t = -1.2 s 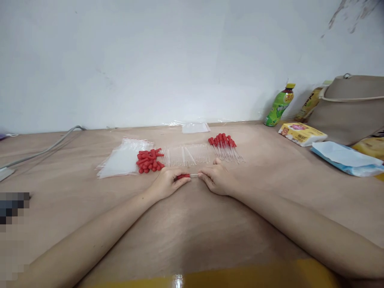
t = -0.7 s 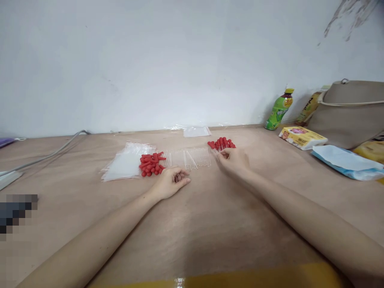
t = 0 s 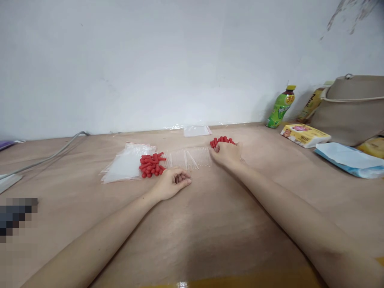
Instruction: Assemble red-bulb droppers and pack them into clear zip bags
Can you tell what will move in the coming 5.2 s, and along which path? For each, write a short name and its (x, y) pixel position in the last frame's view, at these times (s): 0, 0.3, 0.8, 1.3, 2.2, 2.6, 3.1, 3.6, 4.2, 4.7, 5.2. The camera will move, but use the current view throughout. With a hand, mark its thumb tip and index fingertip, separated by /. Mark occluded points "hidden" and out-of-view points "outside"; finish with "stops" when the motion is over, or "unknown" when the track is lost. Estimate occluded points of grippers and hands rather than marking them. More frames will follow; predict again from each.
red rubber bulb: hidden hidden hidden (170, 156) (186, 170) (186, 169) (190, 173) (188, 169) (190, 174) (188, 172) (190, 175)
clear dropper tube: hidden hidden (206, 151) (201, 144) (199, 169) (198, 169) (199, 172) (198, 169) (199, 174) stops
left hand: (191, 181)/(189, 179) (184, 170)/(184, 170) (163, 159)/(165, 160) (175, 157)/(175, 155) (190, 171)/(191, 169) (189, 171)/(190, 170) (191, 175)/(193, 175) (190, 172)/(192, 167) (192, 178)/(195, 174) (193, 176)/(194, 171) (193, 178)/(195, 175)
right hand: (214, 149)/(218, 155) (211, 154)/(214, 159) (209, 154)/(212, 160) (206, 148)/(204, 146) (207, 170)/(204, 171) (207, 170)/(204, 171) (206, 171)/(202, 171) (205, 171)/(202, 168) (206, 172)/(204, 174) (205, 174)/(199, 174) (204, 175)/(199, 176)

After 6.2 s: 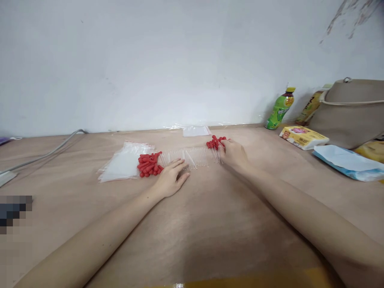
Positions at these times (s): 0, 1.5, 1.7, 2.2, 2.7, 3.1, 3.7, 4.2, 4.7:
clear dropper tube: hidden (202, 151) (200, 159) (198, 169) (196, 171) (197, 175) stops
left hand: (188, 174)/(190, 164) (159, 156)/(155, 157) (158, 156)/(154, 158) (184, 173)/(186, 168) (187, 173)/(190, 173) (189, 177)/(192, 178) (190, 177)/(192, 174) (192, 181)/(195, 176) (192, 181)/(193, 176)
right hand: (220, 146)/(218, 148) (207, 154)/(208, 156) (206, 162)/(205, 162) (206, 172)/(202, 171) (204, 174)/(200, 174) (204, 174)/(200, 175) (203, 175)/(200, 175) (200, 177)/(196, 177) (203, 177)/(197, 176)

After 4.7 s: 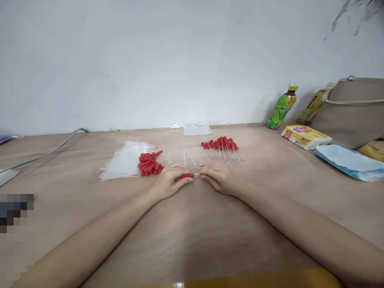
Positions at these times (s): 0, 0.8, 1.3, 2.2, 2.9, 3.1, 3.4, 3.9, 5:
red rubber bulb: (187, 175) (189, 175) (214, 141) hidden hidden hidden hidden hidden hidden
clear dropper tube: (197, 175) (197, 175) (217, 149) hidden hidden hidden hidden hidden hidden
red rubber bulb: hidden hidden hidden hidden (160, 151) (158, 145) (178, 159) (186, 170) (191, 175)
clear dropper tube: hidden hidden hidden (191, 156) (202, 159) (202, 163) (203, 162) (197, 169) (197, 173)
left hand: (193, 180)/(194, 175) (194, 180)/(195, 172) (191, 178)/(192, 166) (183, 167)/(183, 163) (159, 157)/(157, 155) (159, 149)/(157, 149) (178, 160)/(182, 154) (189, 172)/(191, 170) (192, 178)/(195, 175)
right hand: (205, 177)/(198, 175) (201, 177)/(199, 176) (218, 146)/(219, 148) (193, 158)/(196, 159) (209, 163)/(206, 161) (209, 165)/(207, 164) (209, 165)/(207, 165) (205, 172)/(199, 169) (209, 171)/(200, 172)

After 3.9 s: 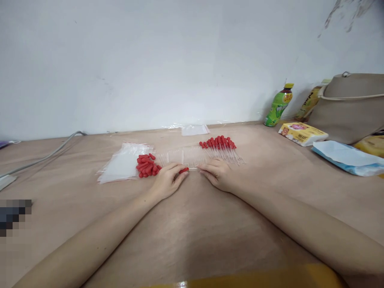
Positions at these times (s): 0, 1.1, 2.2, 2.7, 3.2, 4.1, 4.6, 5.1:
red rubber bulb: (184, 170) (189, 175) (189, 174) (188, 172) (187, 176) (189, 175) (188, 176) (209, 140)
clear dropper tube: (195, 169) (196, 173) (196, 173) (194, 172) (194, 176) (197, 175) (197, 176) (213, 147)
left hand: (188, 172)/(189, 171) (190, 178)/(194, 175) (189, 178)/(194, 172) (190, 177)/(193, 169) (192, 180)/(194, 176) (189, 178)/(190, 178) (188, 178)/(191, 174) (187, 176)/(190, 167)
right hand: (203, 172)/(197, 169) (207, 171)/(198, 172) (202, 175)/(195, 173) (199, 175)/(194, 175) (199, 178)/(193, 179) (202, 176)/(196, 176) (201, 177)/(199, 176) (212, 145)/(212, 143)

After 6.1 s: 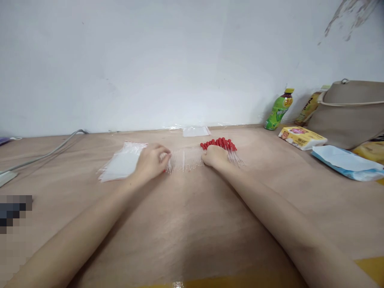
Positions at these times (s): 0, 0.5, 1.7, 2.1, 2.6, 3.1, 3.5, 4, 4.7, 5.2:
red rubber bulb: hidden hidden (184, 170) (186, 172) (188, 176) (186, 172) (188, 176) (188, 176) (214, 141) (214, 142)
clear dropper tube: (201, 155) (201, 152) (197, 170) (196, 172) (196, 175) (195, 172) (196, 176) (195, 177) (220, 150) hidden
left hand: (170, 156)/(170, 156) (159, 158)/(153, 156) (187, 173)/(187, 171) (188, 174)/(189, 171) (190, 179)/(191, 176) (188, 176)/(190, 170) (190, 180)/(192, 176) (191, 180)/(194, 175) (186, 176)/(187, 167) (187, 176)/(188, 166)
right hand: (206, 155)/(207, 155) (206, 155)/(205, 157) (206, 172)/(204, 173) (204, 174)/(202, 174) (206, 173)/(202, 175) (204, 174)/(197, 172) (203, 177)/(197, 176) (200, 178)/(193, 178) (219, 148)/(221, 154) (211, 148)/(215, 152)

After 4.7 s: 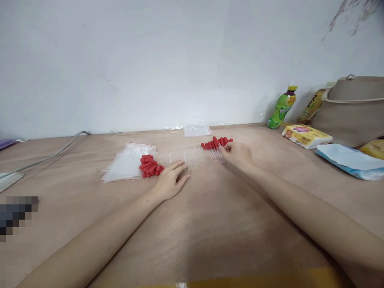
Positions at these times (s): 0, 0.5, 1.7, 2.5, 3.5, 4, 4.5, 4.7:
red rubber bulb: hidden hidden hidden (186, 170) (190, 178) (187, 173) (187, 177) (188, 178)
clear dropper tube: hidden hidden (190, 153) (198, 170) (198, 176) (198, 172) (198, 177) (198, 177)
left hand: (188, 176)/(189, 167) (188, 176)/(190, 166) (156, 155)/(155, 159) (188, 174)/(191, 171) (192, 180)/(195, 178) (191, 176)/(192, 172) (193, 180)/(195, 178) (194, 181)/(195, 179)
right hand: (221, 148)/(223, 154) (213, 147)/(216, 151) (193, 160)/(195, 163) (208, 174)/(204, 173) (207, 175)/(202, 176) (204, 174)/(200, 173) (204, 177)/(201, 179) (203, 177)/(202, 180)

